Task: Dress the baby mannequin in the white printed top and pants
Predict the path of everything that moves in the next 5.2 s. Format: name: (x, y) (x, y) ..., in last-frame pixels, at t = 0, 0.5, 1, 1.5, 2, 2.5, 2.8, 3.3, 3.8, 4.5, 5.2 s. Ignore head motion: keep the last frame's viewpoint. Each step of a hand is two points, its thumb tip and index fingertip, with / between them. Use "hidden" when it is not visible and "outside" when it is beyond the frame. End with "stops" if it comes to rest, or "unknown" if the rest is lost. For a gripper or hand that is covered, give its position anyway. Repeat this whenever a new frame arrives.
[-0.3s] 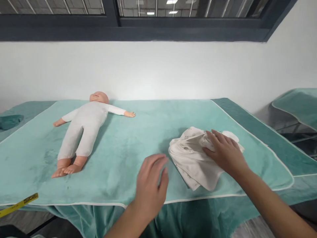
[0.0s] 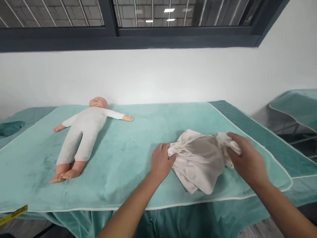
white printed baby top: (197, 163) (191, 160) (144, 143) (140, 151) (153, 144) (152, 178) (149, 154) (151, 149) (153, 142) (155, 142) (157, 142)
white printed baby pants: (227, 147) (247, 150) stops
left hand: (175, 155)/(171, 147) (162, 146)/(165, 145) (119, 117)/(125, 118) (145, 152)/(150, 138) (104, 141)/(116, 135) (107, 141)/(106, 134) (128, 136)/(125, 127) (139, 135)/(138, 130) (144, 129)/(141, 124) stops
right hand: (230, 147)/(227, 135) (219, 145)/(215, 134) (166, 122)/(161, 120) (166, 131)/(153, 121) (202, 132)/(189, 125) unknown

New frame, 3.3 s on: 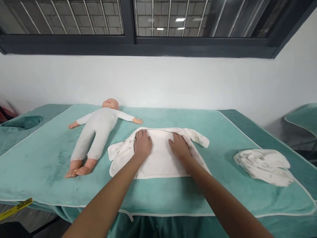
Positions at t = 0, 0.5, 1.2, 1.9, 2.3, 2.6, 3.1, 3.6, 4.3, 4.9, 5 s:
white printed baby top: (161, 153) (162, 147) (165, 147) (166, 147) (164, 147) (164, 147) (162, 146) (160, 146) (159, 146) stops
left hand: (149, 138)/(147, 132) (154, 133)/(150, 127) (153, 134)/(150, 128) (152, 134)/(150, 128) (152, 134)/(151, 129) (152, 134)/(151, 129) (145, 135)/(150, 130) (122, 135)/(123, 135) (147, 151)/(150, 144) (143, 160)/(144, 150) (142, 164)/(144, 152)
right hand: (171, 139)/(172, 133) (171, 134)/(173, 131) (191, 135)/(192, 132) (209, 122)/(207, 117) (182, 128)/(181, 123) (181, 129)/(181, 126) (154, 138)/(155, 132) (158, 136)/(157, 133) (158, 139)/(161, 131) (170, 147)/(173, 137) (170, 154)/(172, 142)

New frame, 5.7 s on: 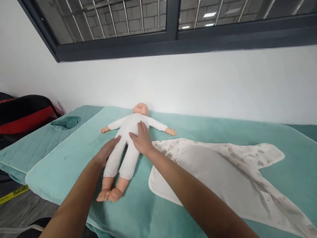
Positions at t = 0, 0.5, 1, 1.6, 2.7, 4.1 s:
baby mannequin: (129, 134) (133, 133) (144, 134) (231, 178) (232, 173) (260, 191)
white printed baby top: (218, 177) (218, 177) (218, 177) (218, 177) (186, 179) (197, 174)
left hand: (123, 136)/(128, 139) (124, 130)/(129, 133) (133, 136)/(139, 133) (220, 180)/(209, 167) (168, 153)/(167, 151) (205, 149)/(200, 152)
right hand: (130, 133)/(138, 124) (137, 113)/(144, 117) (149, 109)/(154, 116) (224, 138)/(218, 142) (179, 154)/(180, 149) (252, 165)/(244, 177)

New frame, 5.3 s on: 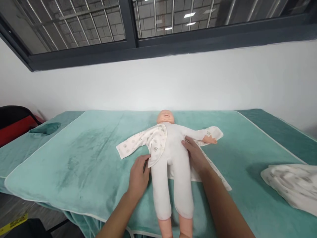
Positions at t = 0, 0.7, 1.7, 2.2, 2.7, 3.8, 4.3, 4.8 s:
baby mannequin: (171, 149) (169, 149) (169, 149) (169, 149) (167, 155) (155, 147) (162, 147) (161, 152)
white printed baby top: (156, 145) (157, 148) (152, 152) (151, 152) (149, 143) (185, 159) (189, 157) (184, 149)
left hand: (148, 164)/(152, 159) (149, 175)/(152, 167) (125, 150)/(127, 141) (114, 150)/(117, 140) (182, 139)/(189, 131) (176, 134)/(178, 133) (192, 139)/(193, 135) (183, 133)/(183, 134)
right hand: (182, 142)/(182, 138) (185, 141)/(182, 139) (179, 146)/(177, 142) (180, 145)/(177, 143) unknown

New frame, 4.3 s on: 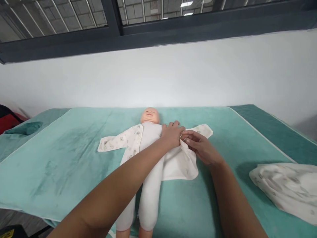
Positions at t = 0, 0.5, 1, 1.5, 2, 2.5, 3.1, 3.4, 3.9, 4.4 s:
baby mannequin: (149, 147) (147, 153) stops
white printed baby top: (176, 159) (169, 150) (171, 166) (168, 160) (161, 165) (148, 153) (137, 159) (128, 162) (125, 157) (137, 153)
left hand: (182, 138)/(183, 133) (171, 132)/(172, 133) (187, 134)/(188, 141) (163, 112)/(160, 109) (180, 150)/(181, 132) (144, 123)/(146, 117) (145, 144)/(147, 131) (128, 150)/(132, 144) (123, 170)/(122, 179) (112, 150)/(115, 140)
right hand: (186, 140)/(183, 135) (170, 163)/(169, 153) (196, 157)/(196, 149) (196, 170)/(192, 156) (185, 179)/(177, 162) (184, 176)/(176, 160) (171, 178)/(170, 179) (172, 190)/(173, 194) (167, 164)/(167, 164) (184, 149)/(186, 144)

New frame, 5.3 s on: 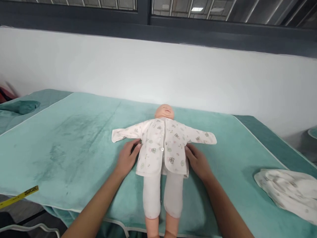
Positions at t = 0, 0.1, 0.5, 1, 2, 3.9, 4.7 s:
baby mannequin: (163, 151) (162, 151) (171, 137) stops
white printed baby top: (163, 146) (162, 146) (172, 131) stops
white printed baby pants: (290, 192) (290, 192) (290, 192) (298, 191) (173, 169) (175, 215) (171, 209)
left hand: (141, 146)/(142, 142) (144, 146)/(146, 140) (154, 134)/(153, 128) (148, 156)/(150, 151) (165, 145)/(168, 144) (198, 196)/(189, 181) (175, 179)/(176, 166)
right hand: (185, 148)/(181, 147) (183, 146)/(178, 145) (187, 138)/(181, 131) (267, 184)/(273, 180) (184, 167)/(183, 144) (195, 140)/(188, 152) (188, 164)/(167, 175)

